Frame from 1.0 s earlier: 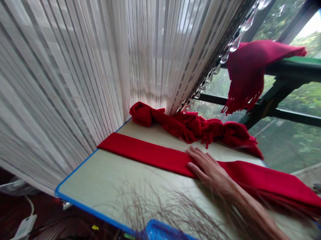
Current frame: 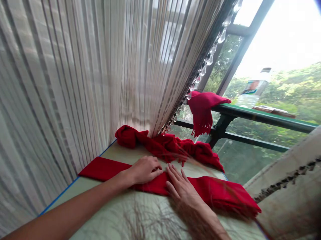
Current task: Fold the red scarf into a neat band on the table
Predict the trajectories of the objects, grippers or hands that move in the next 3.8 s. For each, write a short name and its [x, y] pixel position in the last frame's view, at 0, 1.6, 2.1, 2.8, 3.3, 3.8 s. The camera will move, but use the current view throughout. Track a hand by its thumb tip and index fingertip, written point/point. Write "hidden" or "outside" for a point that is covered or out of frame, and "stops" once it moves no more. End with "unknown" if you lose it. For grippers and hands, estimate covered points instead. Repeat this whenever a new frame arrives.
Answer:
folded red scarf: [158, 185] [119, 177] [115, 175] [146, 181] [146, 179] [155, 179]
left hand: [162, 172]/[161, 170] [88, 166]/[95, 175] [87, 162]/[90, 170] [101, 162]/[102, 153] unknown
right hand: [166, 185]/[164, 167] [141, 185]/[138, 169] unknown

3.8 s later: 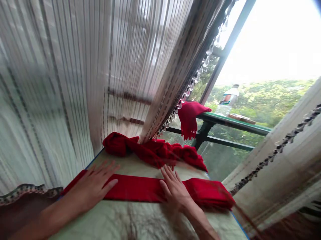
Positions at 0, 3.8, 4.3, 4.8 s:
right hand: [159, 182]/[159, 170] [163, 187]/[163, 174] stops

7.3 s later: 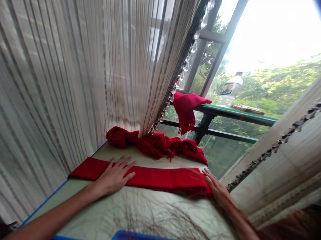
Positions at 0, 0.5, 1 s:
left hand: [134, 174]/[136, 162] [106, 169]/[111, 158] [124, 172]/[128, 160]
right hand: [206, 178]/[202, 171] [207, 178]/[201, 171] [200, 176]/[198, 168]

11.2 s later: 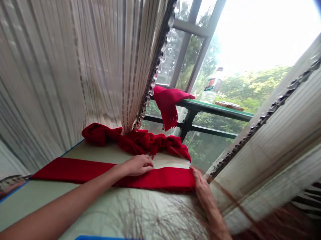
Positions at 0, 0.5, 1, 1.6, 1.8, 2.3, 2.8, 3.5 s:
folded red scarf: [125, 181] [118, 170] [119, 172] [128, 172] [127, 171] [120, 172] [120, 174] [142, 181]
left hand: [153, 167]/[154, 168] [155, 169]/[155, 170] [158, 167]/[157, 168] [165, 167]/[165, 168] [165, 167]/[166, 168] [155, 166]/[159, 163] [156, 170]/[158, 162] [139, 178]/[139, 165]
right hand: [195, 171]/[189, 167] [194, 171]/[189, 168] [203, 169]/[195, 164] [220, 169]/[205, 163] [218, 169]/[203, 163] [213, 168]/[201, 164] [212, 168]/[201, 165] [209, 168]/[200, 166]

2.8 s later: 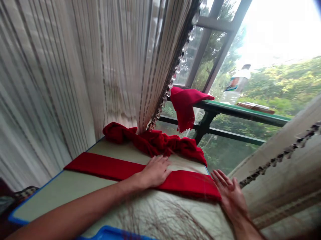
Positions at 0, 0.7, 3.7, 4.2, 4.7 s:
folded red scarf: [135, 171] [156, 180] [141, 173] [147, 174] [143, 174]
left hand: [171, 171]/[172, 163] [154, 177]/[154, 164] unknown
right hand: [232, 175]/[219, 171] [229, 175]/[217, 171] [199, 177]/[197, 168] [191, 181]/[190, 171] [187, 185]/[184, 174]

